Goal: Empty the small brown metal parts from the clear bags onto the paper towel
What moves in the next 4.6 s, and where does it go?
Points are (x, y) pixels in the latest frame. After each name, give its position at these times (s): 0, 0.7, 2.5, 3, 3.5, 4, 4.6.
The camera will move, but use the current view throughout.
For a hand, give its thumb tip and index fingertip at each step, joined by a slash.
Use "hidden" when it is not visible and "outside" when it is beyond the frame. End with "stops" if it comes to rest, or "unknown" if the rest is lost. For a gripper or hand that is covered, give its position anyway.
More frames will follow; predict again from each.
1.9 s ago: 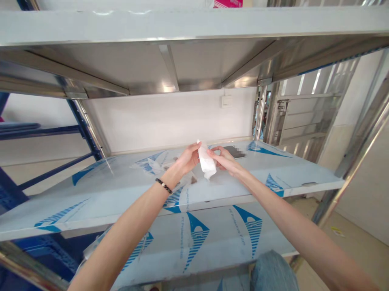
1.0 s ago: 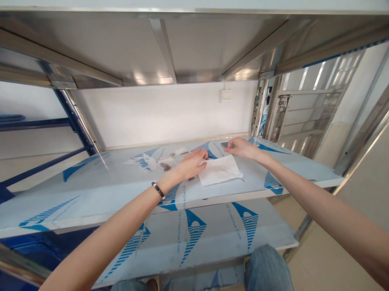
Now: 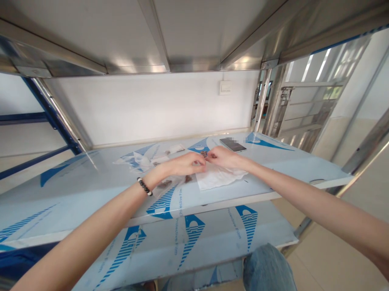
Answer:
bunch of small brown metal parts: (205, 154) (204, 155) (218, 167) stops
left hand: (207, 170)/(207, 175) (204, 170)/(205, 174) (187, 162)/(194, 166) (187, 161)/(194, 165) (188, 162)/(195, 166) (191, 161)/(198, 165) (202, 156)/(207, 155)
right hand: (207, 161)/(216, 164) (209, 163)/(215, 167) (199, 153)/(200, 157) (195, 147)/(203, 150) (200, 168)/(204, 169) (207, 150)/(211, 155) (214, 154)/(216, 155)

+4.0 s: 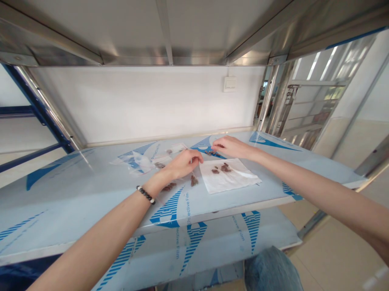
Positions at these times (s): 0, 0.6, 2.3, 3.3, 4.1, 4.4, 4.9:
left hand: (196, 161)/(203, 165) (206, 156)/(212, 154) unknown
right hand: (212, 150)/(216, 155) (219, 154)/(221, 155) (212, 151)/(210, 152) (228, 163)/(226, 161) (220, 155)/(219, 155) (221, 162)/(220, 162) (220, 149)/(212, 148)

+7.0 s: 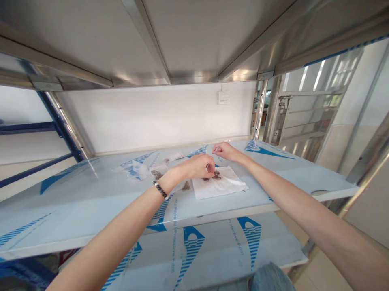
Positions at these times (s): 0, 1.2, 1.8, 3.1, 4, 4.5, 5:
left hand: (211, 176)/(212, 177) (168, 164)/(174, 162) (167, 164)/(174, 166) (185, 145)/(181, 152) (183, 155)/(179, 159) (184, 154)/(177, 160) (184, 154)/(183, 154)
right hand: (214, 153)/(213, 155) (195, 161)/(185, 160) (179, 158)/(180, 156) (178, 153)/(181, 143) (186, 156)/(183, 143) (187, 155)/(186, 150) (188, 154)/(188, 148)

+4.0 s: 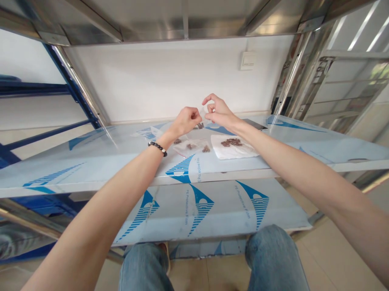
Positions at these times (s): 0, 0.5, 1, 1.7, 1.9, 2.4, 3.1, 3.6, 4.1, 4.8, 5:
small clear plastic bag: (202, 118) (204, 118) (203, 119) (204, 111) (203, 111) (204, 111) (202, 113) (204, 113) (204, 110) (217, 120) (225, 120)
left hand: (201, 119)/(197, 122) (203, 117)/(196, 122) (203, 117)/(201, 118) (199, 116)/(197, 114) (197, 115)/(197, 113) (197, 115)/(195, 113) (198, 114)/(196, 116) (199, 113)/(197, 117) (198, 115)/(196, 115) (211, 120)/(207, 117) (218, 115)/(217, 110)
right hand: (205, 119)/(203, 105) (206, 118)/(205, 113) (208, 116)/(208, 111) (209, 112)/(215, 106) (209, 110)/(211, 108) (208, 113)/(206, 113) (208, 114)/(205, 115) (207, 116)/(206, 114) (214, 99)/(211, 102) (230, 98)/(229, 99) (231, 101)/(230, 101)

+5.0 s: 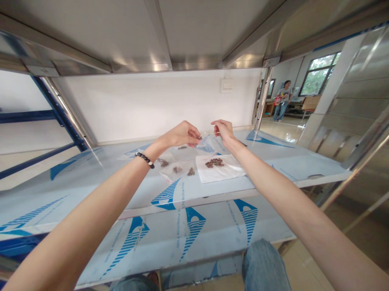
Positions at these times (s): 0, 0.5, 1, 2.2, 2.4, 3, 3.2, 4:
small clear plastic bag: (208, 143) (221, 146) (222, 146) (150, 147) (139, 159) stops
small clear plastic bag: (165, 162) (165, 162) (165, 162) (165, 162) (165, 162) (164, 162) (164, 162) (188, 147)
left hand: (201, 141)/(200, 136) (214, 148)/(217, 143) (215, 146)/(218, 141) (148, 142)/(143, 140) (141, 148)/(140, 144) (167, 162)/(165, 158) (166, 161)/(164, 156) (193, 145)/(191, 144)
right hand: (213, 125)/(212, 125) (216, 125)/(216, 125) (217, 125)/(216, 124) (198, 145)/(195, 144) (197, 147)/(192, 147) (197, 154)/(190, 154) (198, 153)/(190, 152) (186, 137)/(190, 144)

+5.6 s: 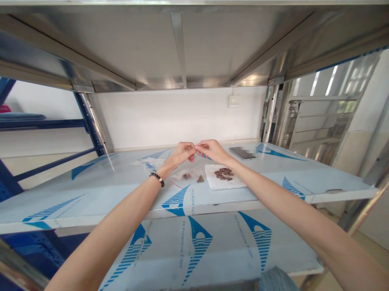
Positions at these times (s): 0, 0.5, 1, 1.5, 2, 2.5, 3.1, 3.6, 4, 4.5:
small clear plastic bag: (193, 154) (195, 157) (200, 154) (203, 152) (202, 149) (201, 147) (199, 149) (201, 148) (206, 149) (207, 156)
left hand: (200, 150)/(197, 154) (201, 151)/(198, 155) (196, 154)/(193, 156) (200, 150)/(198, 153) (200, 147)/(200, 148) (198, 148)/(198, 149) (202, 153)/(200, 153) (197, 150)/(196, 151) (199, 151)/(198, 151) (207, 157)/(204, 158)
right hand: (195, 148)/(197, 153) (197, 152)/(199, 153) (204, 150)/(209, 153) (208, 149)/(204, 145) (206, 142)/(208, 139) (207, 146)/(206, 140) (205, 141)/(204, 138) (208, 146)/(210, 147) (217, 135)/(216, 144) (206, 154)/(206, 155)

